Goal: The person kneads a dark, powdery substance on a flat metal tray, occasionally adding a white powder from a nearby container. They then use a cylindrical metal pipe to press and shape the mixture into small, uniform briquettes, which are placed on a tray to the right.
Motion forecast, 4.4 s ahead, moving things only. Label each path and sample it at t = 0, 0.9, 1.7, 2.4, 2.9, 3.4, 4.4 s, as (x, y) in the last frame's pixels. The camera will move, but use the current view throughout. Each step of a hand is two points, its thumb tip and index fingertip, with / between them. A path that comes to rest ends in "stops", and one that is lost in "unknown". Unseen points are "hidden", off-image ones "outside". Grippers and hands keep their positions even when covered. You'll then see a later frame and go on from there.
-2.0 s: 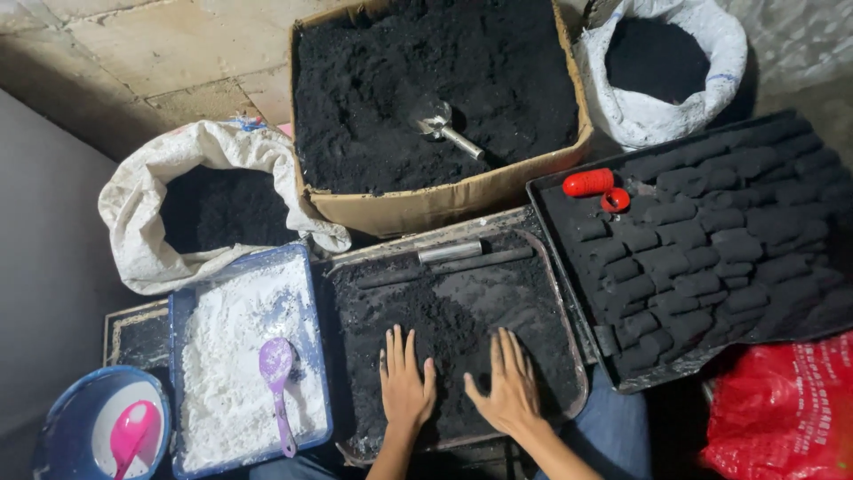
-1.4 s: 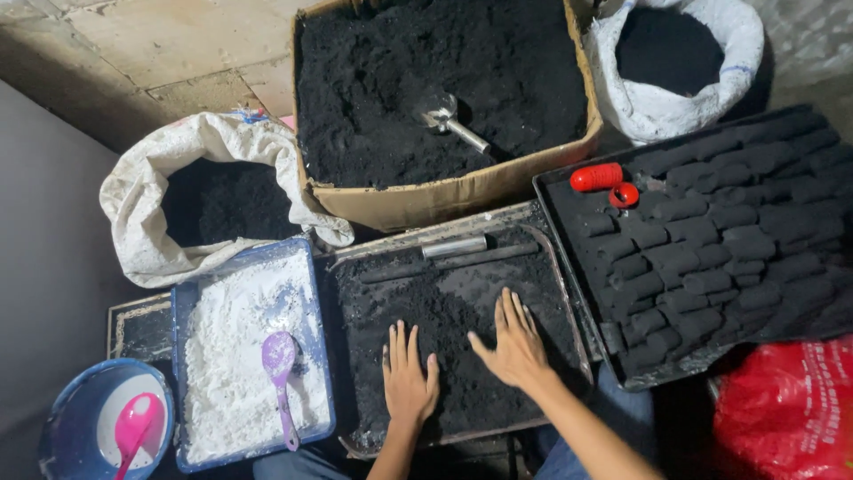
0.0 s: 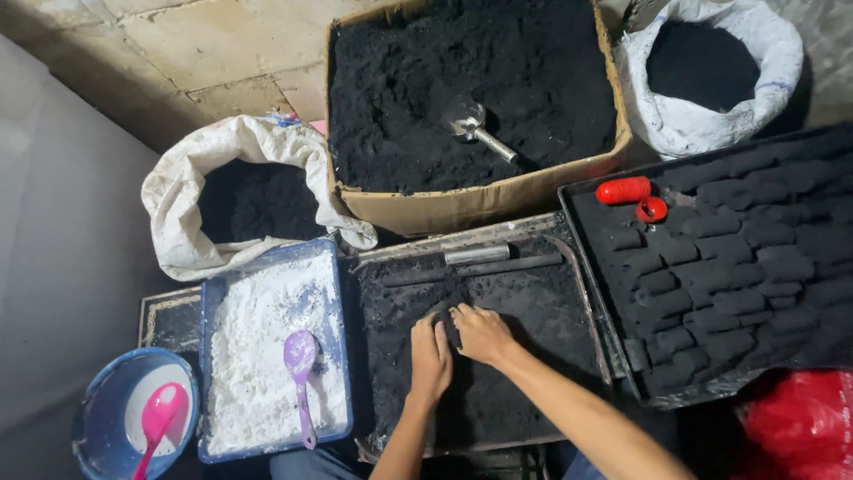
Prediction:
kneaded dark powder mixture: (454, 336) (463, 333) (468, 337) (456, 341) (446, 344) (410, 348) (446, 323)
left hand: (439, 327)/(442, 314) (453, 320)/(443, 295) (455, 312)/(445, 326) (422, 328)/(434, 301) (428, 344)/(434, 332) (370, 337)/(370, 326) (258, 359)/(269, 348)
right hand: (460, 332)/(452, 310) (441, 370)/(453, 304) (488, 342)/(488, 314) (434, 401)/(433, 331) (458, 363)/(437, 330) (378, 316)/(386, 286) (293, 318)/(289, 330)

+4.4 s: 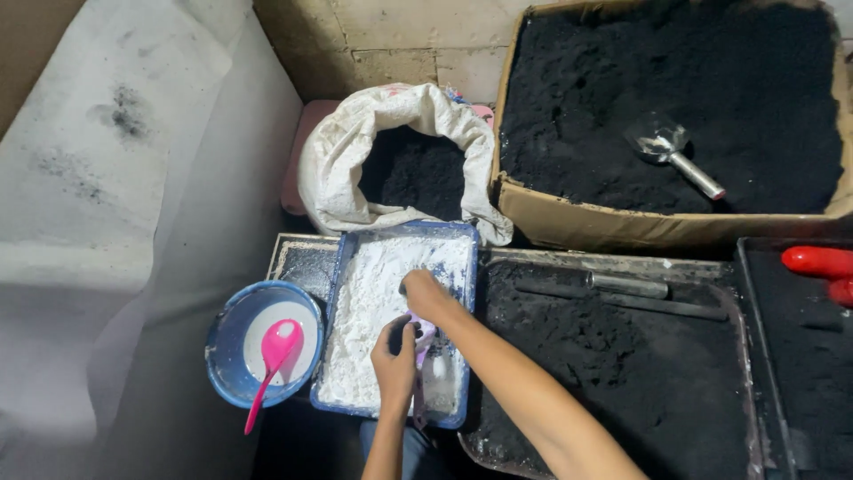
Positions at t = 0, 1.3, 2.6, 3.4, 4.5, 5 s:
kneaded dark powder mixture: (581, 344) (581, 344) (584, 363) (605, 374) (601, 370) (591, 365)
left hand: (408, 326)/(414, 317) (433, 316)/(433, 309) (571, 343)/(568, 319) (612, 380)/(608, 338) (590, 367)/(586, 344) (600, 359)/(577, 323)
right hand: (419, 293)/(412, 303) (461, 301)/(464, 288) (602, 405)/(588, 324) (591, 434)/(626, 339) (595, 379)/(615, 325) (561, 390)/(581, 323)

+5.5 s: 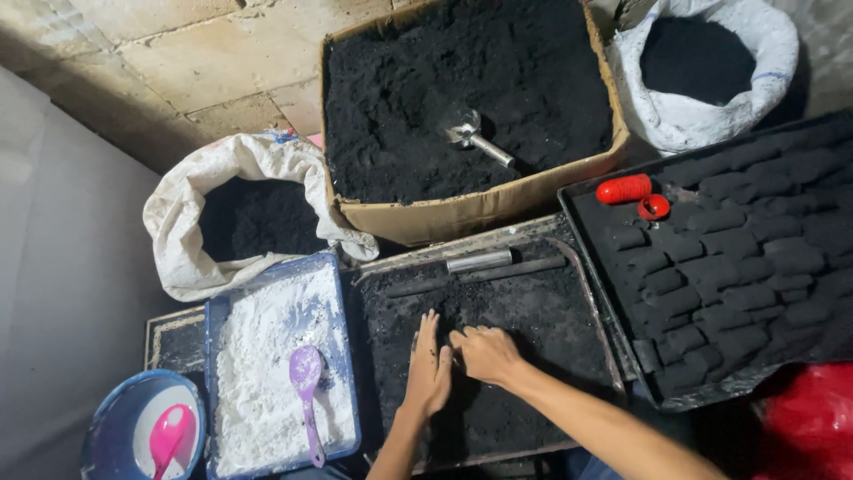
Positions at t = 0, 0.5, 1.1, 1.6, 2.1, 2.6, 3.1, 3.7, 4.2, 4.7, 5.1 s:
kneaded dark powder mixture: (461, 347) (472, 342) (448, 353) (451, 342) (465, 355) (458, 349) (475, 356) (478, 360) (474, 359) (468, 352) (475, 352)
left hand: (447, 344)/(436, 314) (455, 339)/(452, 308) (432, 338)/(442, 322) (439, 347)/(431, 321) (411, 355)/(390, 336) (445, 336)/(440, 310) (431, 347)/(433, 327) (445, 348)/(445, 323) (456, 335)/(459, 315) (448, 334)/(455, 316) (449, 339)/(454, 318)
right hand: (466, 350)/(458, 344) (457, 334)/(470, 291) (455, 429)/(446, 348) (441, 342)/(439, 324) (492, 411)/(505, 336) (461, 340)/(455, 309) (514, 373)/(535, 319) (476, 440)/(510, 353) (466, 433)/(484, 343) (476, 381)/(460, 309) (520, 442)/(504, 344)

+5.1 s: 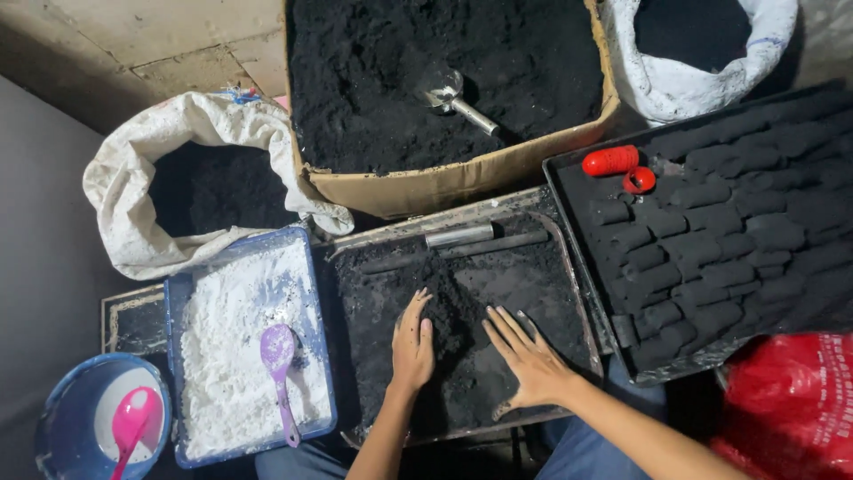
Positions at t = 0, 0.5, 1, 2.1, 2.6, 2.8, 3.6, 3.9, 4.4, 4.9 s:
kneaded dark powder mixture: (453, 331) (456, 330) (456, 329) (443, 332) (440, 331) (435, 331) (436, 330) (432, 333) (427, 330) (426, 329)
left hand: (426, 319)/(432, 296) (427, 319)/(433, 298) (426, 320)/(432, 298) (424, 317)/(431, 297) (401, 368)/(364, 351) (401, 368)/(365, 350) (407, 392)/(367, 332) (402, 378)/(367, 334) (393, 345)/(367, 318) (392, 329)/(372, 312)
right hand: (497, 417)/(483, 322) (473, 356)/(481, 314) (472, 388)/(481, 311) (449, 350)/(451, 291) (456, 373)/(460, 291) (454, 361)/(456, 293) (452, 357)/(455, 293) stops

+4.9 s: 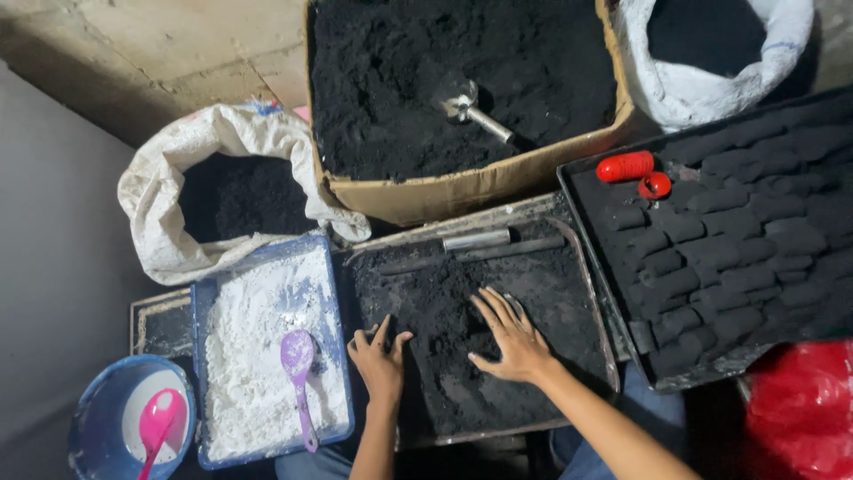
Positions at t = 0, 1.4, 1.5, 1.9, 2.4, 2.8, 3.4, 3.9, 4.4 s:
short metal pipe: (476, 240) (476, 240) (476, 240) (476, 240) (476, 240) (476, 240) (479, 245) (508, 303) (460, 324)
kneaded dark powder mixture: (443, 333) (469, 333) (466, 331) (446, 339) (468, 346) (479, 342) (483, 340) (482, 349) (482, 349)
left hand: (408, 334)/(389, 316) (447, 312)/(457, 317) (442, 308)/(451, 321) (425, 336)/(416, 312) (450, 329)/(449, 306) (440, 319)/(443, 312) (439, 330)/(440, 311) (450, 326)/(448, 318) (464, 342)/(455, 311)
right hand: (468, 357)/(472, 296) (463, 317)/(470, 319) (460, 313)/(470, 315) (441, 354)/(453, 300) (479, 325)/(473, 315) (480, 284)/(496, 263) (498, 258)/(500, 227) (493, 322)/(498, 287) (466, 338)/(466, 310)

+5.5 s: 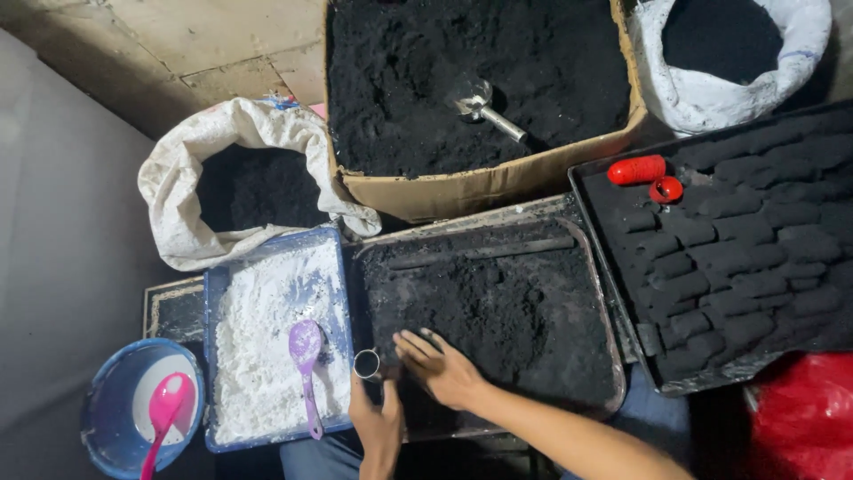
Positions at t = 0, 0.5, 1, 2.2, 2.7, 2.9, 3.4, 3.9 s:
short metal pipe: (369, 371) (378, 359) (415, 370) (424, 318) (445, 336) (464, 319) (503, 354) (412, 363)
left hand: (384, 379)/(377, 362) (397, 365)/(392, 368) (427, 376)/(415, 352) (458, 392)/(383, 338) (459, 397)/(387, 337) (442, 372)/(391, 334) (459, 341)/(442, 312) (398, 386)/(380, 365)
right hand: (426, 374)/(397, 350) (459, 335)/(443, 303) (454, 381)/(437, 336) (421, 331)/(422, 300) (446, 347)/(446, 320) (459, 326)/(465, 302) (482, 363)/(492, 336) (421, 374)/(405, 340)

